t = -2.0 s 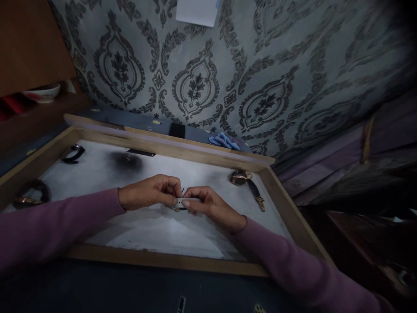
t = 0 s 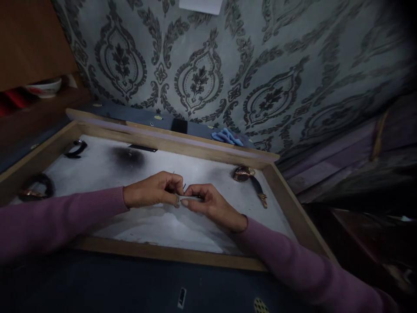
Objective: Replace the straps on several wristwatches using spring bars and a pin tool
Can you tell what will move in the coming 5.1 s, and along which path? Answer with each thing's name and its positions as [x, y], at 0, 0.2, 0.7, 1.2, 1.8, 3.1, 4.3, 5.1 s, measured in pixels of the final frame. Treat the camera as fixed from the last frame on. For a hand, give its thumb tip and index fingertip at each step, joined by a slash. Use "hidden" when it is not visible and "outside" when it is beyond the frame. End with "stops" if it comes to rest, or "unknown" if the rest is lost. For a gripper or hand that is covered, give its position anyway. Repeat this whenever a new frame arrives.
left hand: [183, 204]/[178, 198] [181, 205]/[178, 198] [184, 206]/[180, 197] [183, 208]/[181, 200] [179, 204]/[180, 196] [182, 202]/[182, 193] [184, 194]/[181, 191] [183, 197]/[181, 192]
right hand: [179, 202]/[183, 205] [178, 203]/[183, 206] [180, 202]/[183, 204] [182, 204]/[183, 205] [183, 208]/[183, 201] [182, 201]/[185, 200] [182, 201]/[187, 195] [183, 198]/[186, 199]

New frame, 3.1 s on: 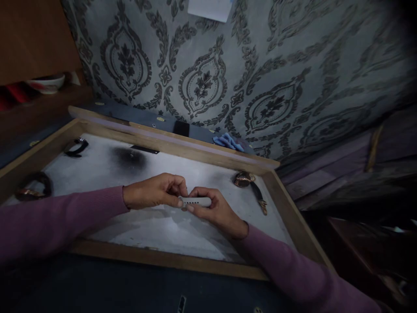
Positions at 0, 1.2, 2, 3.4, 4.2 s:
left hand: [186, 208]/[185, 198] [187, 199]/[184, 196] [186, 202]/[184, 197] [187, 194]/[186, 187] [196, 192]/[188, 188]
right hand: [184, 206]/[188, 205] [184, 206]/[189, 199] [186, 203]/[188, 204] [192, 197]/[191, 196] [188, 204]/[189, 182]

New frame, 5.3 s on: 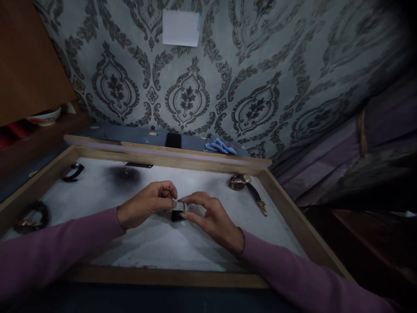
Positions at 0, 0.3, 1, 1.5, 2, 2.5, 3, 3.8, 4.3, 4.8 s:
smartwatch with white strap: [179, 210] [177, 212] [176, 209] [187, 198] [213, 182] [216, 182] [217, 180] [223, 179] stops
left hand: [178, 205]/[175, 200] [180, 210]/[176, 204] [182, 187]/[181, 198] [189, 201]/[185, 204] [218, 174]/[208, 171] [223, 170]/[216, 177] [213, 183]/[217, 186] [217, 181]/[224, 182] [181, 218]/[189, 220] [120, 180]/[125, 182]
right hand: [179, 214]/[178, 204] [177, 217]/[175, 207] [178, 209]/[178, 204] [191, 202]/[188, 191] [224, 187]/[222, 184] [238, 195]/[238, 187] [249, 189]/[248, 181] [298, 177]/[287, 173] [246, 189]/[240, 188] [195, 206]/[191, 215]

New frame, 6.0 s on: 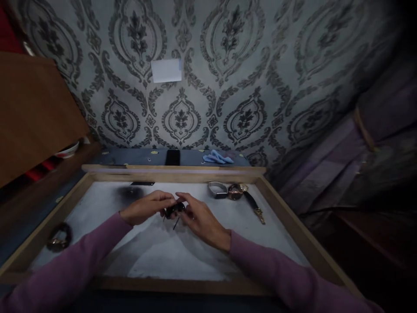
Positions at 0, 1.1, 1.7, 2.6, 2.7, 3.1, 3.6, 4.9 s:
small silver watch with thin black strap: [175, 209] [182, 218] [182, 215] [180, 218] [180, 219] [181, 220] [184, 218] [184, 206]
left hand: [180, 200]/[177, 210] [178, 214]/[177, 214] [178, 209]/[177, 208] [177, 209]/[173, 213] [177, 211]/[173, 214] [179, 211]/[174, 215] [177, 204]/[175, 204] [172, 194]/[175, 198]
right hand: [180, 212]/[173, 195] [183, 209]/[189, 217] [185, 204]/[186, 213] [183, 210]/[178, 213] [181, 211]/[178, 215] [181, 212]/[179, 216] [189, 198]/[191, 203] [196, 196]/[207, 218]

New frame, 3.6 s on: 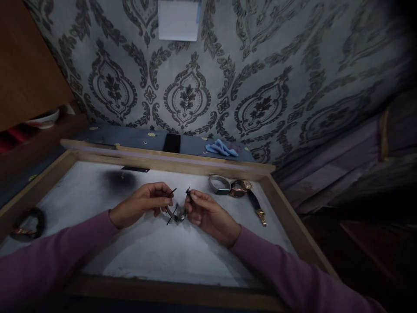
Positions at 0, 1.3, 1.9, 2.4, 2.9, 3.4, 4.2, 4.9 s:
small silver watch with thin black strap: [180, 213] [182, 201] [174, 198] [174, 198] [178, 211] [178, 213] [181, 207] [186, 200]
left hand: [174, 201]/[172, 199] [169, 188]/[172, 192] [176, 204]/[176, 197] [174, 199]/[172, 196] [179, 205]/[177, 209] [178, 202]/[171, 210] [185, 221]/[180, 220] [185, 223]/[181, 225]
right hand: [190, 195]/[191, 200] [200, 195]/[211, 222] [187, 216]/[198, 238] [189, 205]/[194, 229] [177, 210]/[181, 213] [178, 211]/[178, 212] [182, 205]/[186, 205] [188, 197]/[190, 197]

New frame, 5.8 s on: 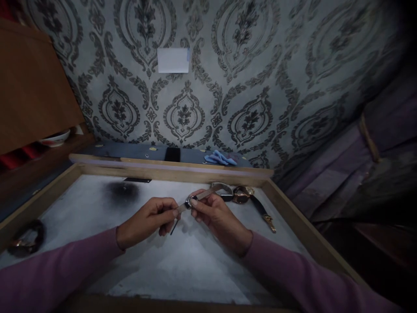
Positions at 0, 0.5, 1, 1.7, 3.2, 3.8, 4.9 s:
small silver watch with thin black strap: [190, 202] [184, 209] [185, 212] [184, 215] [184, 216] [175, 200] [171, 194]
left hand: [184, 211]/[175, 223] [183, 216]/[181, 224] [184, 217]/[174, 225] [183, 218]/[175, 227] [181, 220]/[183, 223] [171, 202]/[171, 206] [166, 197]/[166, 201]
right hand: [190, 201]/[191, 198] [183, 208]/[183, 206] [177, 221]/[183, 210] [182, 212]/[181, 211] [181, 221]/[177, 212] [182, 217]/[179, 203] [174, 213]/[164, 213]

